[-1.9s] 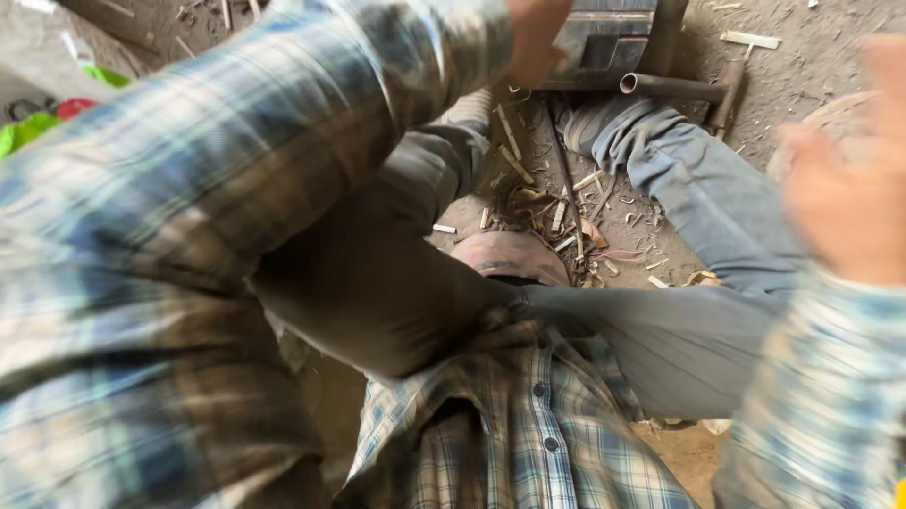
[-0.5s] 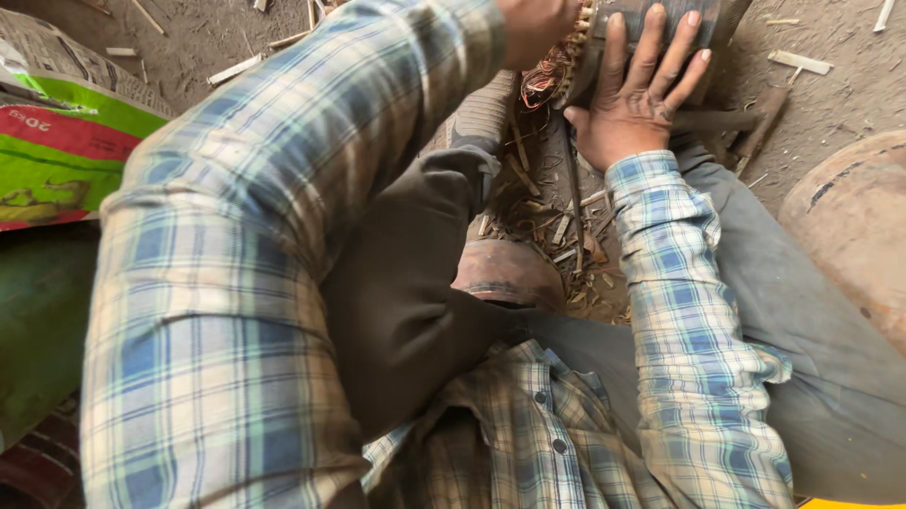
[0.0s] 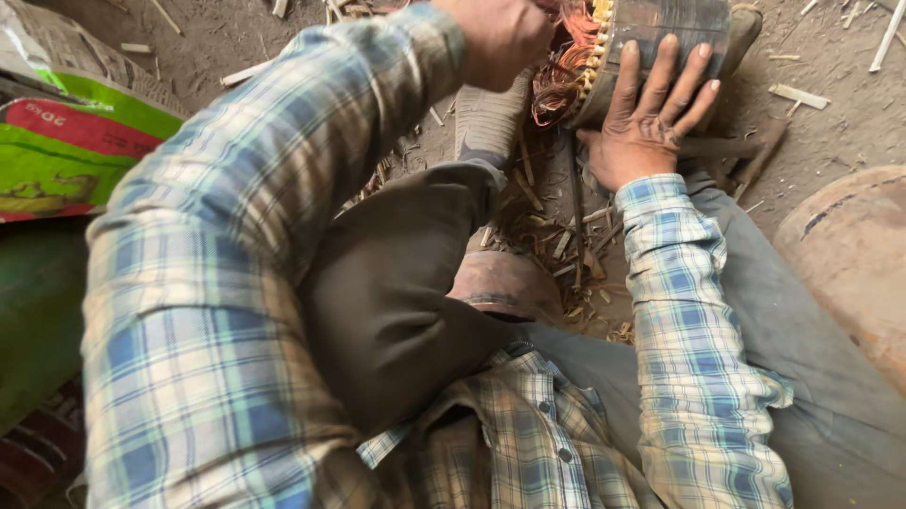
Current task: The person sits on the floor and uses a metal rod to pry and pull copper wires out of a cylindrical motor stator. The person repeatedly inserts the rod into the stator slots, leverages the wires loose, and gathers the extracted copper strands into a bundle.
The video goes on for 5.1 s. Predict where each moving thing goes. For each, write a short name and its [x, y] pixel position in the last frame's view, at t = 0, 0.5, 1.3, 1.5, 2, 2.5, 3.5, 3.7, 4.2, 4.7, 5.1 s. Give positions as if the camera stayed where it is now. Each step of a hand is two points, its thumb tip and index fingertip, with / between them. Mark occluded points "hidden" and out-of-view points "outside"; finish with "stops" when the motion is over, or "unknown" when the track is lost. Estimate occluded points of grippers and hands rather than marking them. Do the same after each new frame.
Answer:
hammer with metal pipe handle: [729, 147] [729, 147] [791, 155] [809, 173] [720, 182] [720, 185] [771, 144] [808, 127] [771, 131] [733, 136] [733, 136]
bundle of copper windings: [562, 57] [497, 18] [491, 8] [495, 9] [495, 6] [502, 7] [483, 11] stops
thin copper wire strands: hidden hidden hidden hidden hidden hidden [463, 31] [525, 48] [731, 103] outside outside
left hand: [522, 58]/[519, 56] [511, 108]/[516, 102] [519, 105]/[509, 90] [514, 98]/[512, 94] [509, 99]/[516, 94] [510, 82]/[509, 81] [385, 16]/[406, 7] [146, 2]/outside [635, 80]/[652, 63] unknown
right hand: [582, 138]/[642, 57] [674, 124]/[727, 78] [760, 160]/[831, 151] [690, 202]/[799, 181] [623, 222]/[727, 185] [616, 222]/[722, 190] [689, 190]/[793, 134] [755, 140]/[802, 106] [855, 156]/[803, 79] outside outside/[878, 150]

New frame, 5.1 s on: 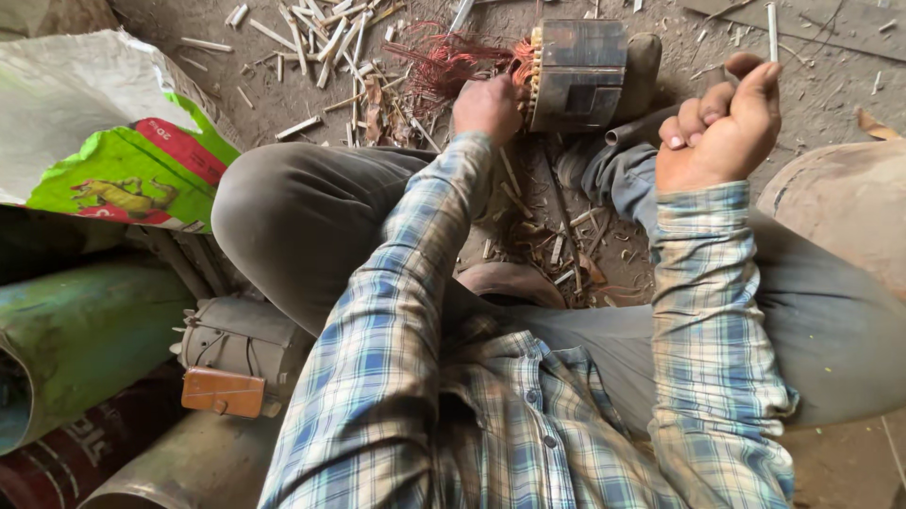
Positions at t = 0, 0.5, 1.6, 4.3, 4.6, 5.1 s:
bundle of copper windings: [456, 62] [454, 62] [461, 72] [428, 94] [445, 79] [435, 60]
thin copper wire strands: [772, 68] [755, 72] [703, 84] [709, 93] [712, 83] [794, 81]
left hand: [514, 94]/[512, 92] [465, 95]/[449, 94] [470, 87]/[478, 93] [534, 96]/[519, 91] [519, 101]/[508, 97] [485, 93]/[478, 92]
right hand: [784, 65]/[738, 68] [772, 72]/[730, 77] [701, 83]/[669, 96] [709, 104]/[691, 100] [710, 104]/[693, 99] [807, 88]/[780, 82]

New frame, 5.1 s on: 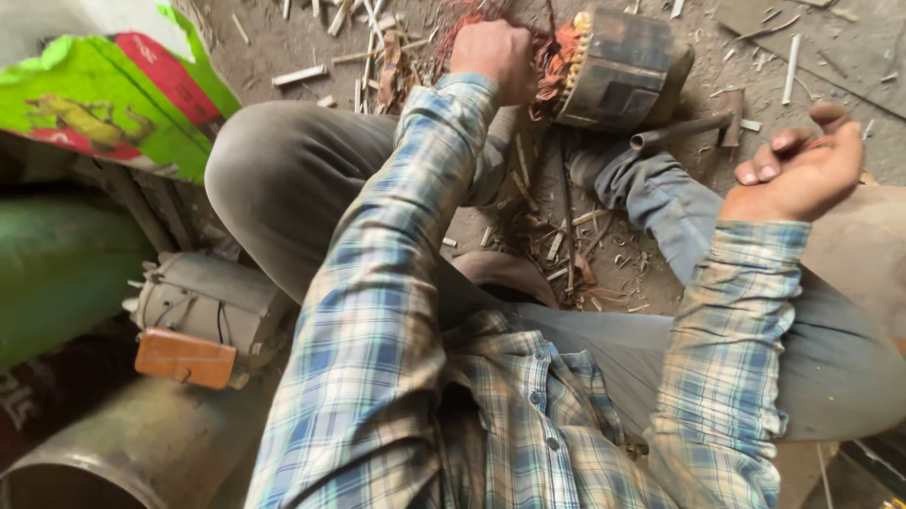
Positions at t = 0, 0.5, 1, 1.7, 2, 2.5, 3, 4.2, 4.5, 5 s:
bundle of copper windings: [474, 25] [497, 22] [530, 18] stops
thin copper wire strands: [835, 116] outside outside [881, 154] outside outside outside outside outside hidden
left hand: [517, 72]/[509, 69] [626, 65]/[624, 60] outside outside [836, 169]/[875, 146] outside outside outside outside outside
right hand: [848, 125]/[820, 114] outside outside [816, 184]/[793, 180] [853, 189]/outside outside [883, 180]/outside [890, 192]/[873, 201] outside outside

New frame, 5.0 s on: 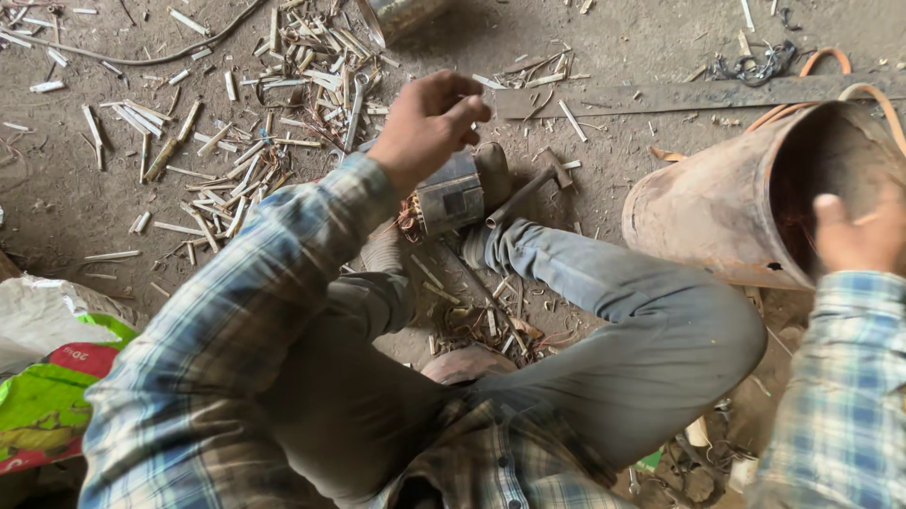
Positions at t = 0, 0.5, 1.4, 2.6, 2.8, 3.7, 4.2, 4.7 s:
thin metal rod: [488, 297] [488, 297] [488, 297] [480, 280] [479, 275] [527, 245] [502, 194] [449, 193]
bundle of copper windings: [349, 197] [349, 197] [395, 200] [341, 188] [337, 188] [348, 192] [345, 187] [403, 210]
left hand: [482, 104]/[486, 97] [463, 195]/[465, 196] [391, 191]/[393, 186] [372, 229]/[374, 231] [365, 222]/[365, 225] [374, 218]/[383, 217] [364, 216]/[369, 222] [387, 187]/[379, 193]
right hand: [809, 198]/[839, 177] [571, 242]/[560, 202] [551, 290]/[530, 250] [488, 305]/[487, 284] [478, 293]/[483, 262] [524, 236]/[516, 218] [506, 209]/[517, 204] [445, 200]/[458, 200]

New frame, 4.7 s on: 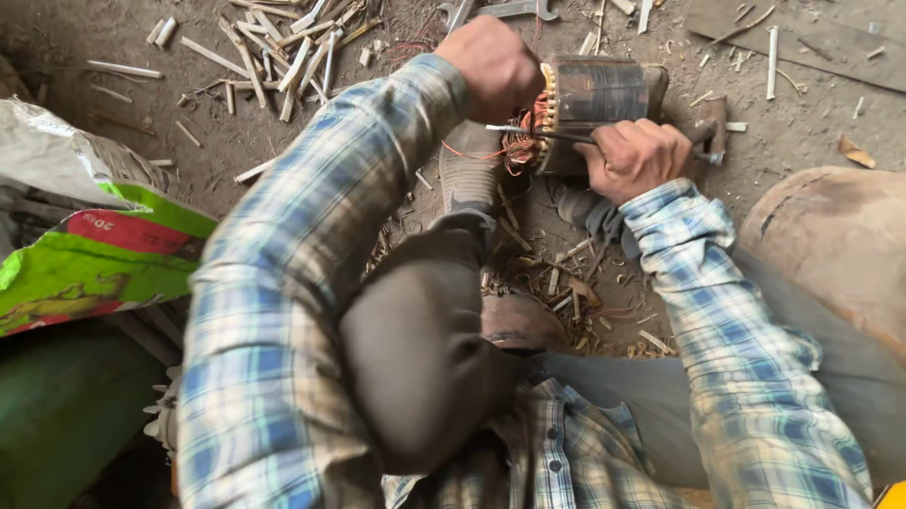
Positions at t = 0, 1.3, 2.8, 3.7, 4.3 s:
thin metal rod: [602, 141] [555, 188] [575, 258] [575, 258] [755, 187]
bundle of copper windings: [521, 134] [460, 96] [460, 96] [460, 96] [520, 130]
left hand: [510, 94]/[497, 97] [533, 157]/[522, 160] [546, 187]/[552, 172] [514, 194]/[545, 185] [556, 90]/[607, 62]
right hand: [584, 140]/[601, 149] [553, 213]/[551, 169] [608, 155]/[622, 159] [581, 105]/[572, 75] [748, 154]/[757, 147]

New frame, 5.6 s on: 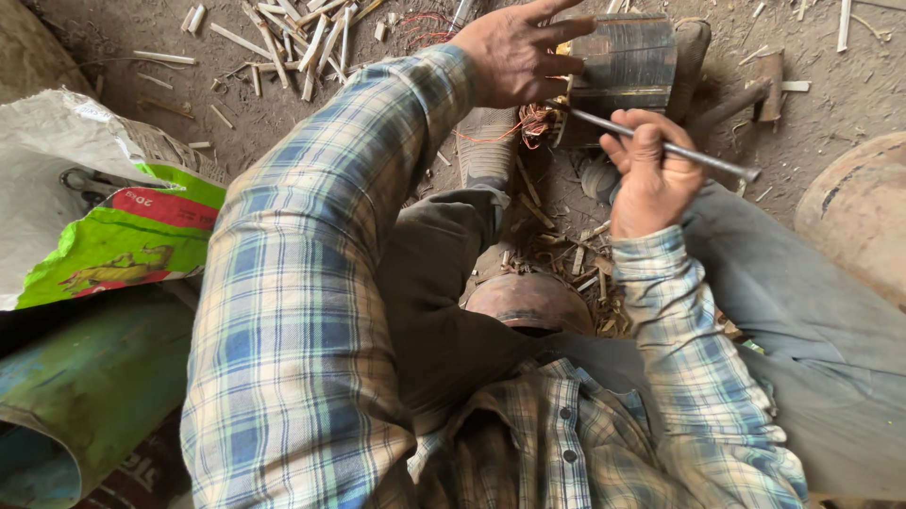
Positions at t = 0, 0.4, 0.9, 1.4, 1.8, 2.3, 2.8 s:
thin metal rod: [654, 141] [640, 137] [584, 138] [637, 130] hidden hidden hidden
bundle of copper windings: [531, 120] [529, 117] [451, 48] stops
left hand: [527, 91]/[549, 86] [534, 77]/[554, 78] [509, 142]/[513, 143] [573, 129]/[558, 128] [431, 337]/[469, 293] [299, 351]/[234, 386] [268, 379]/[216, 428]
right hand: [645, 120]/[638, 111] [634, 124]/[636, 102] [621, 145]/[631, 131] [643, 124]/[639, 107] [653, 89]/[646, 96] [669, 75]/[673, 89] [680, 74]/[677, 78]

